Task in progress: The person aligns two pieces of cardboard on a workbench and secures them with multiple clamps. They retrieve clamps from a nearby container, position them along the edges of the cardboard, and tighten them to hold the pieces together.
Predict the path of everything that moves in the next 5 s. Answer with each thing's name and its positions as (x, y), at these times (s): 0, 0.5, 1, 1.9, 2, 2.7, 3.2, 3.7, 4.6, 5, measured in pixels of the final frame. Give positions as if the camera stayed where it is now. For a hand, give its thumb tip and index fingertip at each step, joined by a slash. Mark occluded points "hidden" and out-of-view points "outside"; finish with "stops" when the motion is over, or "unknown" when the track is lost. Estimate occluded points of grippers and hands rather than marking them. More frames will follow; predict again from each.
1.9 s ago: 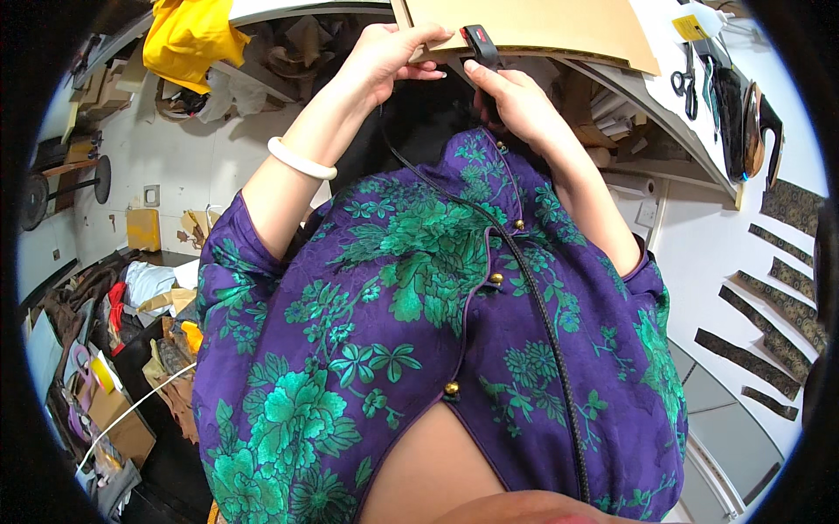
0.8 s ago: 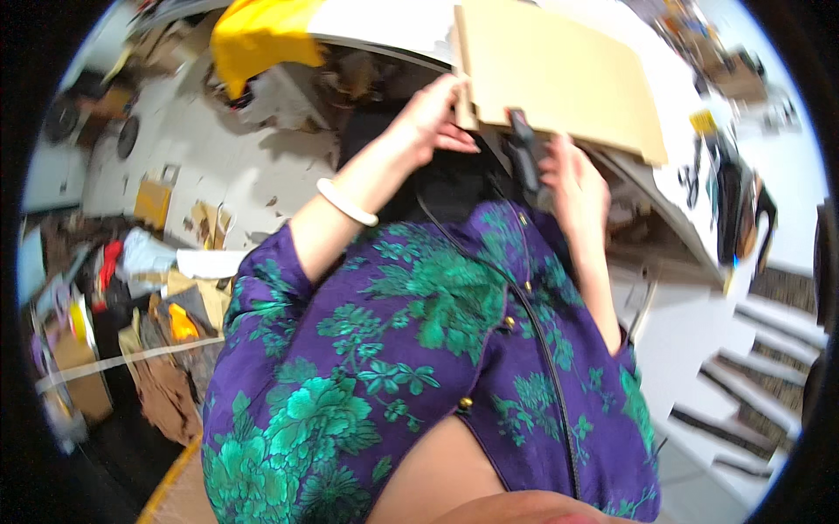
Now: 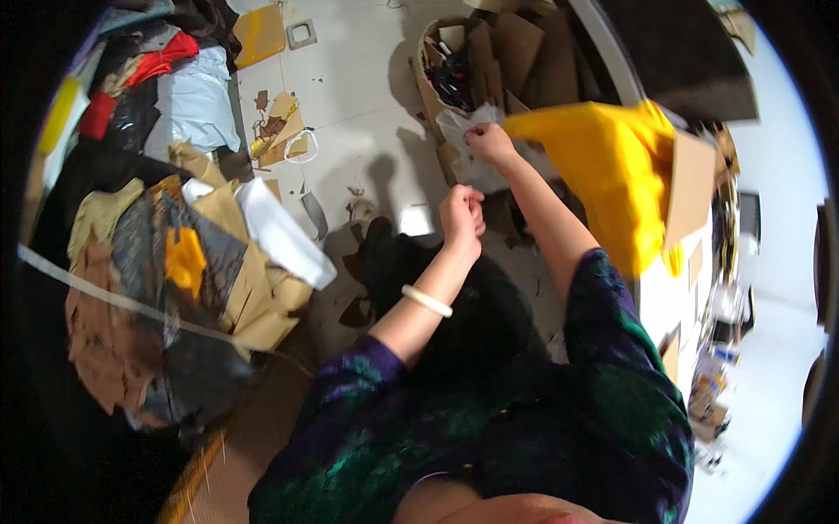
black ratchet clamp with red tips and white label: hidden hidden (480, 51) (607, 471) (601, 479) (594, 470) (617, 474) (623, 476) (628, 478) (631, 479)
black ratchet clamp with red tips: hidden hidden (454, 74) outside outside (630, 483) (636, 502) (634, 502) (643, 491) (636, 495)
left hand: (469, 185)/(477, 199) (435, 182)/(442, 187) (416, 174)/(418, 178) (576, 513)/(626, 431) (591, 522)/(624, 464) (640, 444)/(638, 433) (652, 462)/(648, 452) (650, 457)/(647, 455) (676, 445)/(669, 447) (653, 455)/(649, 442)
right hand: (467, 136)/(468, 136) (458, 92)/(455, 78) (480, 74)/(495, 71) (596, 454)/(651, 453) (588, 474)/(631, 470) (572, 473)/(571, 471) (604, 471)/(600, 469) (611, 473)/(606, 470) (644, 507)/(647, 490) (623, 483)/(621, 447)

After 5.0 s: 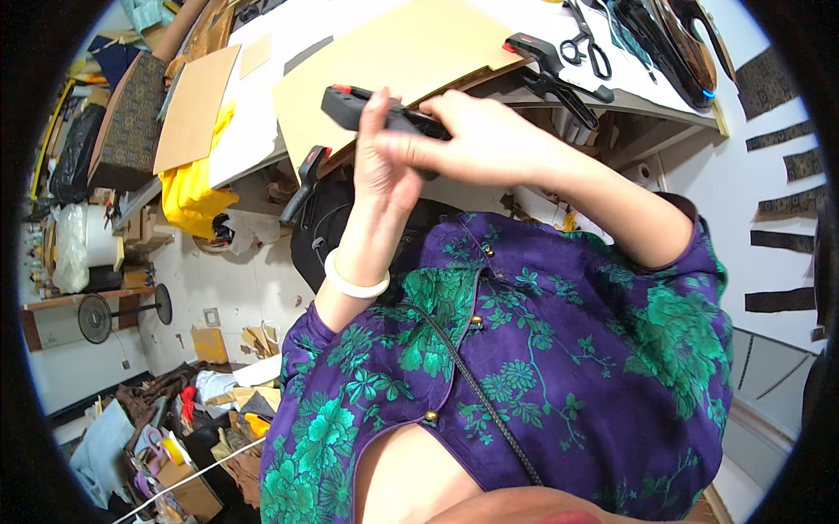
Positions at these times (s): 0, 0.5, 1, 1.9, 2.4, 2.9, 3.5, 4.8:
stack of tan cardboard sheets: (387, 59) (382, 76) (388, 74) (402, 59) stops
black ratchet clamp with red tips: (380, 121) (519, 123) (536, 94) (543, 81) stops
black ratchet clamp with red tips and white label: hidden hidden hidden hidden hidden (232, 222) (210, 301) (320, 252)
large black ratchet clamp with red tips: hidden hidden hidden hidden hidden hidden (241, 316) (276, 270)
left hand: (371, 93)/(388, 93) (394, 92)/(411, 91) (395, 91)/(419, 90) (366, 237)/(388, 227) (252, 283)/(252, 281) (252, 296)/(254, 293) (234, 344)/(236, 311) (318, 299)/(305, 279)
right hand: (389, 148)/(424, 128) (530, 173)/(528, 163) (536, 122)/(542, 130) (285, 336)/(275, 330) (233, 254)/(235, 250) (245, 230)/(243, 210) (232, 292)/(225, 290) (379, 281)/(367, 213)

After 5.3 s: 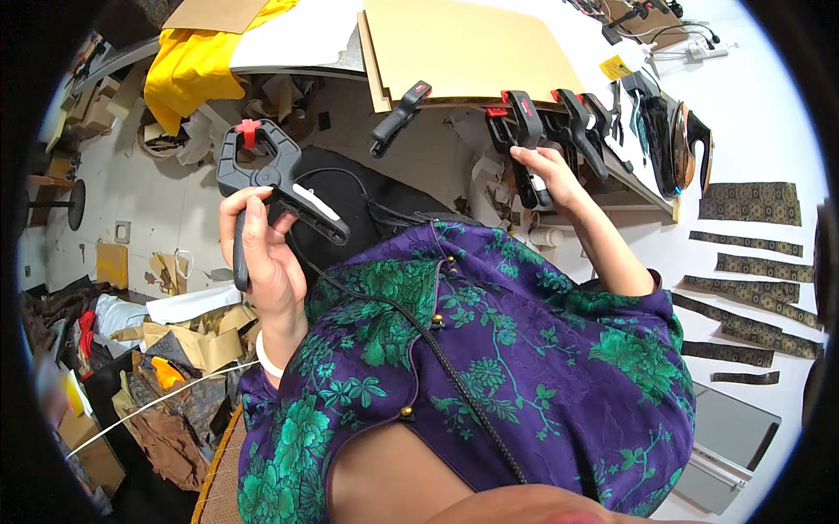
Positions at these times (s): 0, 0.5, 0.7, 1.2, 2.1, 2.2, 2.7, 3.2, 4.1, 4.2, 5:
stack of tan cardboard sheets: (465, 52) (465, 52) (465, 52) (465, 52) (463, 59) (469, 61) (476, 47) outside (445, 7) (441, 16) (475, 43)
small black spring clamp with red tips: (400, 118) (400, 118) (400, 118) (400, 118) (347, 144) (343, 142) (342, 169) (343, 104) outside outside outside
black ratchet clamp with red tips and white label: (599, 121) (599, 121) (599, 121) (599, 121) (584, 142) (585, 143) (586, 156) (621, 121) (408, 151) (360, 149) (316, 117)
black ratchet clamp with red tips: (577, 131) (577, 131) (577, 131) (577, 131) (545, 156) (541, 158) (524, 183) (551, 141) (330, 121) (302, 114) (291, 78)
black ratchet clamp with red tips and white label: (522, 141) (514, 128) (514, 126) (514, 126) (472, 152) (468, 157) (453, 180) (474, 134) (283, 43) (278, 33) outside
large black ratchet clamp with red tips: (271, 181) (283, 176) (286, 170) (449, 100) (644, 91) (628, 90) (616, 63) (676, 55) (573, 81) (554, 100) (494, 138)
left hand: (247, 205)/(258, 192) (268, 195)/(269, 181) (302, 205)/(276, 165) (438, 229)/(504, 149) (375, 57)/(370, 63) (372, 59)/(368, 65) (351, 64)/(349, 54) outside outside outside (510, 49)/(497, 57)
right hand: (514, 149)/(513, 159) (508, 128)/(504, 147) (523, 127)/(532, 132) (422, 258)/(428, 103) (636, 116)/(628, 96) (625, 117)/(621, 101) (621, 85)/(620, 71) (660, 69)/(661, 66) (556, 79)/(525, 59) (538, 93)/(511, 72) (468, 136)/(459, 118)

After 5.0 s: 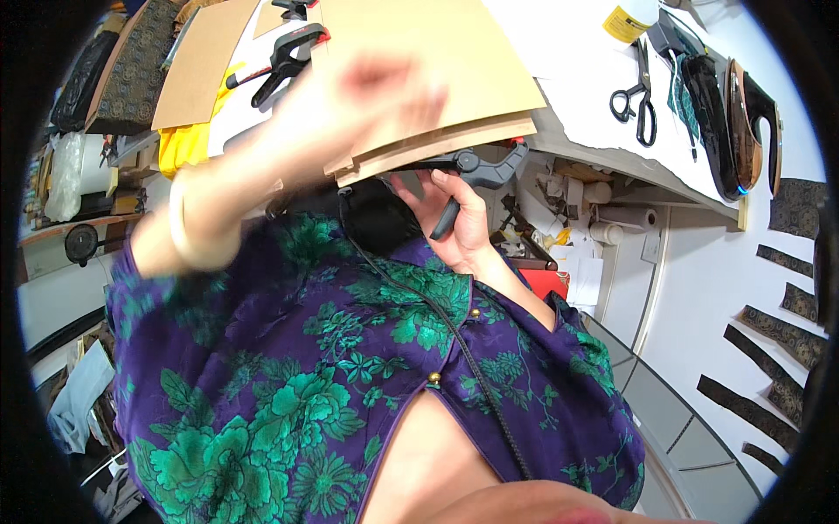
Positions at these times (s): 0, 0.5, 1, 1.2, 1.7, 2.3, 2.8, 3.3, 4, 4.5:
stack of tan cardboard sheets: (426, 59) (411, 71) (345, 36) (324, 32) (315, 28) (307, 36) (297, 29) (291, 35) (305, 29) (333, 38)
small black spring clamp with red tips: (295, 8) (274, 26) (222, 42) (202, 59) (215, 53) (224, 48) (215, 48) (207, 51) outside outside
black ratchet clamp with red tips and white label: (317, 176) (284, 170) (193, 130) (179, 126) (174, 109) (174, 123) (161, 125) (163, 124) (169, 110) (210, 46)
black ratchet clamp with red tips: (289, 136) (272, 124) (217, 69) (194, 74) (196, 59) (203, 62) (192, 64) (192, 64) (196, 63) (244, 17)
black ratchet clamp with red tips and white label: (282, 63) (269, 70) (228, 44) (202, 60) hidden hidden hidden hidden (255, 0) outside
large black ratchet clamp with red tips: (469, 168) (477, 168) (604, 94) (561, 48) (525, 23) (502, 22) (472, 15) (470, 14) (282, 193) (301, 164)
left hand: (432, 84)/(428, 93) (374, 119)/(403, 121) (274, 62)/(300, 60) (250, 59)/(274, 56) (241, 43)/(262, 37) (285, 25)/(296, 18) (256, 27)/(279, 18) (253, 35)/(268, 28) (202, 127)/(219, 112) (253, 106)/(268, 102)
right hand: (436, 177)/(430, 153) (459, 180)/(437, 167) (586, 133)/(576, 109) (569, 87)/(572, 85) (549, 49)/(554, 65) (517, 37)/(536, 63) (492, 37)/(514, 57) outside (332, 5)/(336, 3) (371, 43)/(369, 41)

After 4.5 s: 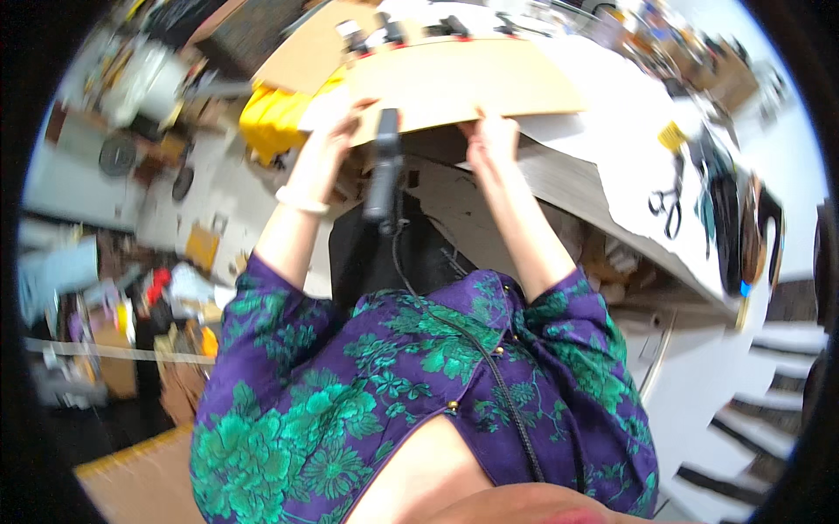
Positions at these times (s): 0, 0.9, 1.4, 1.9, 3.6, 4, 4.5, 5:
small black spring clamp with red tips: (514, 25) hidden hidden hidden hidden outside stops
black ratchet clamp with red tips and white label: (354, 38) (328, 43) stops
black ratchet clamp with red tips: (391, 30) (363, 29) stops
black ratchet clamp with red tips and white label: (448, 28) (413, 13) stops
large black ratchet clamp with red tips: (384, 170) (399, 196) stops
small black clamp with red tips: hidden hidden (272, 167) (233, 170) (182, 233) (240, 128) (303, 57) (280, 81)
black clamp with red-trimmed handles: hidden hidden hidden hidden (165, 197) (216, 193) (484, 207) (445, 191)
left hand: (365, 105)/(376, 109) (347, 134)/(336, 133) (285, 214)/(288, 213) (246, 218)/(246, 225) (193, 240)/(194, 233) (275, 118)/(267, 119) (308, 48)/(280, 57) (399, 119)/(408, 120)
right hand: (476, 98)/(474, 97) (190, 193)/(201, 201) (298, 170)/(303, 167) (262, 176)/(268, 173) (167, 196)/(168, 188) (229, 225)/(228, 178) (462, 221)/(457, 196) (412, 214)/(421, 213)

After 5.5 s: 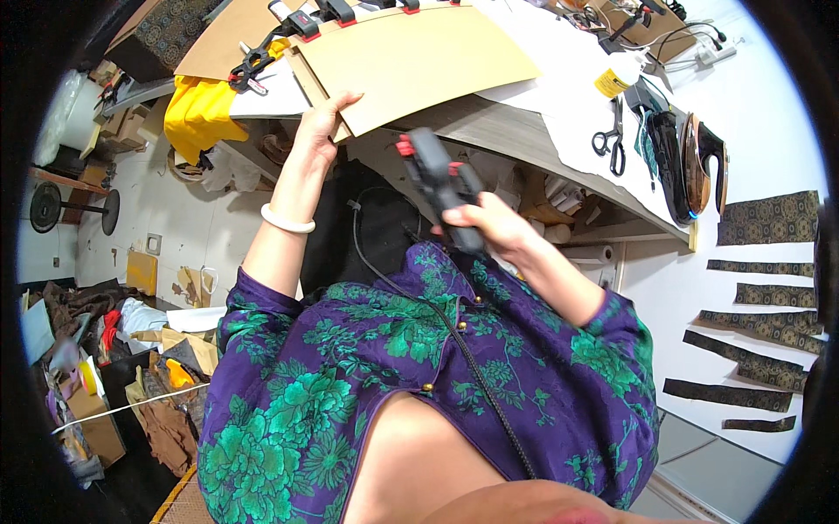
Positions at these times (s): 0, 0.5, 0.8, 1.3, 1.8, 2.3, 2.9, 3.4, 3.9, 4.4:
stack of tan cardboard sheets: (413, 63) (414, 42) (421, 38) (423, 25) (404, 23) (408, 21) (412, 21) (432, 15) (435, 15) (403, 11)
black ratchet clamp with red tips and white label: (296, 22) (298, 21) (298, 20) (316, 13) (314, 10) (319, 8) (324, 7) (328, 2) (313, 3) outside
black ratchet clamp with red tips: (336, 10) (339, 12) (339, 11) (360, 9) (356, 7) (365, 4) (377, 4) outside outside outside
large black ratchet clamp with red tips: (439, 183) (557, 106) (581, 145) (581, 145) (581, 145) (581, 145) (581, 145) (581, 145) (562, 95) (568, 90)
black clamp with red-trimmed handles: (465, 183) (576, 100) (554, 66) (460, 61) (438, 57) (451, 55) (456, 51) (459, 46) (419, 43) (424, 43)
left hand: (358, 93)/(357, 91) (369, 64)/(352, 59) (366, 55)/(364, 48) (387, 25)/(375, 32) (388, 19)/(380, 29) (411, 19)/(400, 29) (410, 54)/(417, 33) (419, 16)/(409, 25) (381, 17)/(377, 24) (383, 13)/(380, 28)
right hand: (446, 216)/(441, 214) (557, 107)/(580, 118) (534, 72)/(549, 86) (443, 79)/(465, 94) (420, 61)/(441, 65) (430, 49)/(436, 58) (430, 25)/(436, 59) (532, 53)/(546, 69) (534, 98)/(567, 87) (503, 98)/(518, 76)

